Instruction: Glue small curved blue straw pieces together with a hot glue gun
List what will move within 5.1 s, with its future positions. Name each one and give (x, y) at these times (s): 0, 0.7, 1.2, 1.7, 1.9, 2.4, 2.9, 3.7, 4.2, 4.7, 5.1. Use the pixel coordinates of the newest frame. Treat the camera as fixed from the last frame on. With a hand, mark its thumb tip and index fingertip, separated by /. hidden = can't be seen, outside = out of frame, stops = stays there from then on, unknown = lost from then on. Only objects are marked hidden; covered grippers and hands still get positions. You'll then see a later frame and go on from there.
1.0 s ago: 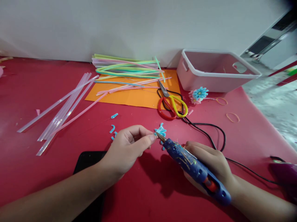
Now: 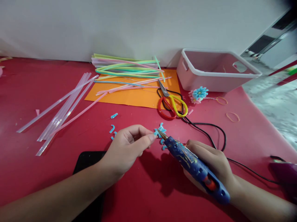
blue hot glue gun: (194, 166) (193, 163) (194, 163) (193, 163) (193, 163) (200, 159) (208, 154) (222, 167) (215, 148) (207, 136) (205, 137)
small curved blue straw piece: (156, 133) (156, 132) (156, 133) (156, 133) (156, 133) (165, 145) (171, 155) (173, 171) (174, 168) (175, 161) (177, 167)
left hand: (155, 137)/(149, 142) (155, 136)/(150, 142) (156, 137)/(150, 142) (155, 137)/(149, 143) (155, 138)/(149, 143) (163, 149)/(157, 153) (164, 163)/(162, 168) (165, 176)/(163, 177) (167, 164)/(167, 167) (172, 166)/(171, 163) (169, 170)/(170, 175)

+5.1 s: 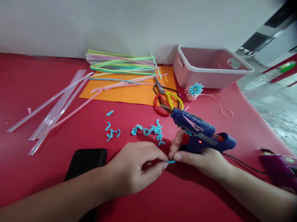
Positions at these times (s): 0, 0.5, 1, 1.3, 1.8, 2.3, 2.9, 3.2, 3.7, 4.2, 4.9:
blue hot glue gun: (198, 131) (211, 132) (191, 151) (190, 154) (189, 156) (187, 156) (183, 156) (182, 156) (180, 158) (179, 159) (187, 151)
small curved blue straw piece: (170, 162) (156, 131) (152, 121) (152, 122) (151, 122) (150, 124) (148, 124) (147, 125) (147, 126) (148, 126) (150, 121)
left hand: (163, 164)/(164, 169) (157, 134)/(156, 141) (153, 126)/(150, 130) (152, 125)/(149, 130) (151, 127)/(147, 131) (149, 128)/(146, 133) (146, 128)/(141, 136) (146, 128)/(143, 136) (144, 128)/(142, 137) (144, 129)/(142, 138) (149, 125)/(148, 130)
right hand: (173, 156)/(175, 149) (186, 146)/(184, 142) (177, 156)/(178, 152) (176, 160)/(179, 154) (175, 159)/(179, 155) (175, 160)/(177, 155) (173, 160)/(173, 153) (173, 162)/(176, 158) (172, 164)/(177, 160) (173, 162)/(177, 159) (175, 156)/(180, 153)

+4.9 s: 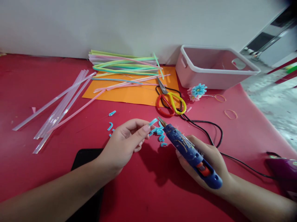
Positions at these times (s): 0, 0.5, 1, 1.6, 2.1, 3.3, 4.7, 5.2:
blue hot glue gun: (190, 153) (189, 155) (187, 156) (186, 157) (184, 158) (182, 159) (182, 160) (183, 162)
small curved blue straw piece: (153, 122) (154, 124) (153, 124) (152, 125) (152, 125) (150, 126) (152, 129) (152, 129)
left hand: (153, 126)/(151, 131) (153, 127)/(153, 132) (150, 127)/(150, 134) (148, 128)/(144, 138) (148, 128)/(144, 138) (148, 127)/(143, 137) (150, 129)/(149, 139) (150, 130)/(148, 139)
right hand: (178, 157)/(183, 154) (179, 157)/(181, 154) (178, 158)/(180, 156) (178, 159)/(182, 159) (178, 159)/(180, 158) (178, 159)/(176, 157) stops

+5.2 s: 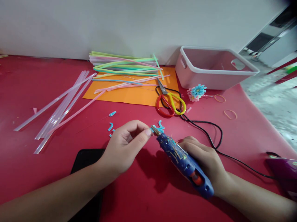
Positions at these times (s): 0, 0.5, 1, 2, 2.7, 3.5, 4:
blue hot glue gun: (182, 162) (191, 157) (189, 155) (186, 160) (184, 161) stops
right hand: (179, 161)/(176, 159) (179, 159)/(181, 155) (179, 158)/(183, 158) (178, 162)/(183, 162) (178, 162)/(179, 160) stops

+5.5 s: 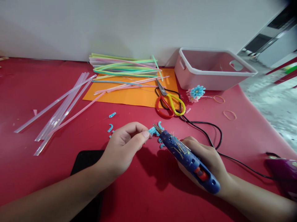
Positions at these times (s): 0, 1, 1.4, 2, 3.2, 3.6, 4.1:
blue hot glue gun: (187, 158) (184, 164) (188, 160) (186, 158) (182, 159) (182, 161) (181, 162)
right hand: (178, 161)/(183, 161) (180, 164)/(177, 160) (179, 160)/(183, 160) (178, 160)/(181, 160) (177, 161)/(179, 160) (178, 162)/(176, 159) (179, 162)/(174, 157)

